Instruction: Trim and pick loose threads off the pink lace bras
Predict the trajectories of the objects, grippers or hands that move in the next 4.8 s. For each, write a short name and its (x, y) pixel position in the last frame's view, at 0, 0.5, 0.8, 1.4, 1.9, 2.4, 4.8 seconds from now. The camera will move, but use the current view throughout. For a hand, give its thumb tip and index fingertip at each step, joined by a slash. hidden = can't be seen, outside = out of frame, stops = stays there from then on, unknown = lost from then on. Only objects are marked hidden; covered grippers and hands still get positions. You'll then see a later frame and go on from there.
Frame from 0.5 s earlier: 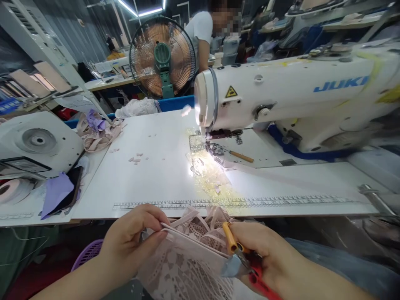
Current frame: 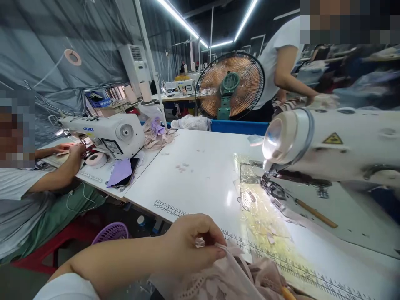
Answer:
pink lace bra: (222, 282) (222, 279) (224, 271) (229, 258) (228, 260) (243, 270) (246, 266)
scissors with red and orange handles: outside (289, 268) (284, 258) (274, 240) (285, 252) (311, 269) hidden
left hand: (225, 255)/(221, 248) (247, 253)/(243, 243) (230, 228)/(229, 240) (242, 236)/(242, 240) (255, 235)/(240, 240) (250, 246)/(237, 246) (274, 252)/(253, 251)

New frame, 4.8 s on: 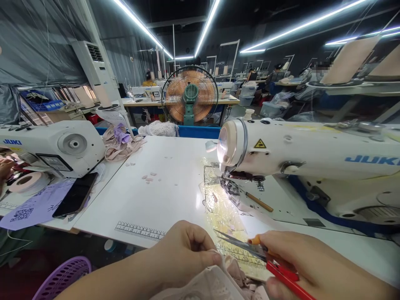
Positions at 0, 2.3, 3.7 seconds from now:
pink lace bra: (206, 286) outside outside
left hand: (228, 261)/(213, 264) (208, 268)/(200, 265) (137, 259)/(153, 281)

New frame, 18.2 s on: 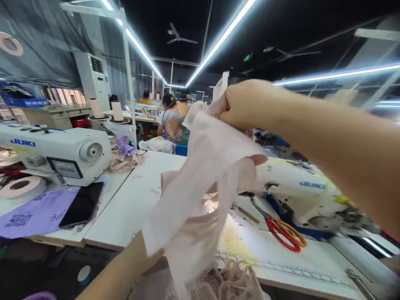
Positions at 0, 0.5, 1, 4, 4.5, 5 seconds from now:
pink lace bra: hidden (151, 214) (152, 216) (162, 174) stops

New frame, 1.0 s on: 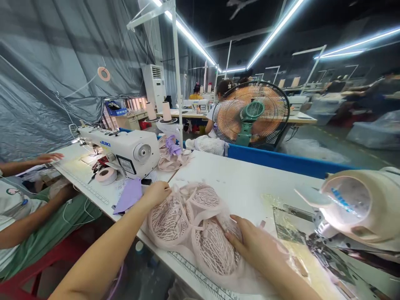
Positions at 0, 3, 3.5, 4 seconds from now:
pink lace bra: (193, 229) (207, 185) stops
pink lace bra: hidden (251, 260) (249, 248) (254, 249)
left hand: (173, 190)/(169, 192) outside/(301, 299) outside/(296, 293) (267, 297)/(295, 291)

